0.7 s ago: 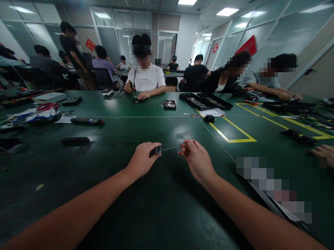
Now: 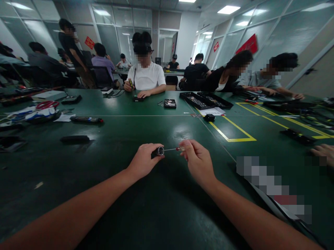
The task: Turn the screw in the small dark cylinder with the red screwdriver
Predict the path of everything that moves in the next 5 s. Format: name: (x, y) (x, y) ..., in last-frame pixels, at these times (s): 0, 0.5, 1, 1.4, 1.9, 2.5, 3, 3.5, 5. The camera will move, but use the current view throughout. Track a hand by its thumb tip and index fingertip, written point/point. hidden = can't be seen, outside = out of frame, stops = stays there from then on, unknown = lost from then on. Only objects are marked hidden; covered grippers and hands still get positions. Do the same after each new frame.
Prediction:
right hand: (185, 141)/(179, 145) (186, 137)/(184, 143) (185, 138)/(182, 141) (185, 140)/(180, 144) (188, 136)/(186, 143) (182, 140)/(179, 144) (182, 143)/(179, 145) (181, 144)/(179, 145) (185, 141)/(183, 144)

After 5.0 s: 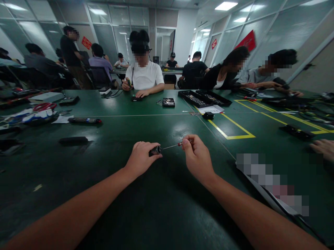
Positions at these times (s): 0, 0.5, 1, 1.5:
small dark cylinder: (156, 151) (155, 150) (161, 159) (163, 162)
left hand: (161, 156)/(160, 146) (160, 156)/(159, 147) (162, 162)/(166, 159) (166, 166)/(163, 164)

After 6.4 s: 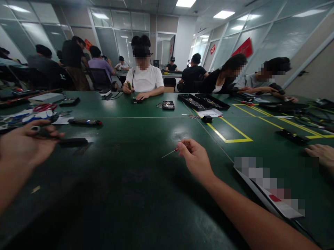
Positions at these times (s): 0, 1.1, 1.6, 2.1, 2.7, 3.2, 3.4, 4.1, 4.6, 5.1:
small dark cylinder: (43, 132) (157, 152) stops
left hand: (52, 129)/(63, 124) (160, 156)/(163, 146) (162, 158)/(164, 149) (162, 158)/(165, 151) (161, 157)/(164, 149) (161, 158)/(164, 150) (162, 159)/(165, 150) (160, 157)/(163, 147) (161, 157)/(164, 147) (162, 159)/(165, 148)
right hand: (178, 143)/(177, 146) (187, 144)/(182, 144) (183, 143)/(180, 146) (183, 147)/(175, 152) (181, 147)/(175, 147) (181, 147)/(177, 145) (183, 146)/(178, 144) (185, 141)/(181, 143) (178, 148)/(175, 146) (180, 147)/(178, 148)

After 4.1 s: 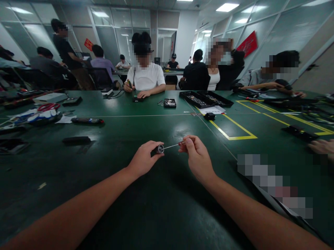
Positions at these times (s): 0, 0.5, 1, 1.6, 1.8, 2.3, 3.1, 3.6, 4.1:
right hand: (187, 138)/(183, 140) (179, 145)/(177, 143) (182, 144)/(180, 145) (185, 143)/(182, 144) (182, 144)/(180, 146) (182, 144)/(179, 145) (183, 143)/(182, 144) (187, 140)/(185, 142) (185, 141)/(183, 142)

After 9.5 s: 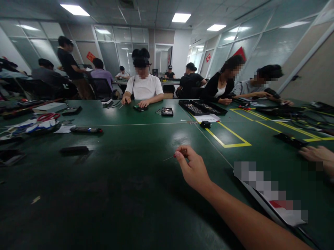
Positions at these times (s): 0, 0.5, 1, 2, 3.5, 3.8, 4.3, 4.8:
red screwdriver: (175, 156) (178, 154) (180, 156) (177, 154) (178, 153) (182, 150) (178, 152) (180, 152)
small dark cylinder: hidden (47, 148) (157, 156) (159, 159) (160, 160) (157, 156) stops
right hand: (176, 152)/(175, 153) (176, 152)/(174, 151) (180, 150)/(180, 153) (181, 151)/(178, 152) (185, 146)/(181, 149) (188, 143)/(186, 147) (185, 147)/(181, 149) (185, 146)/(181, 150)

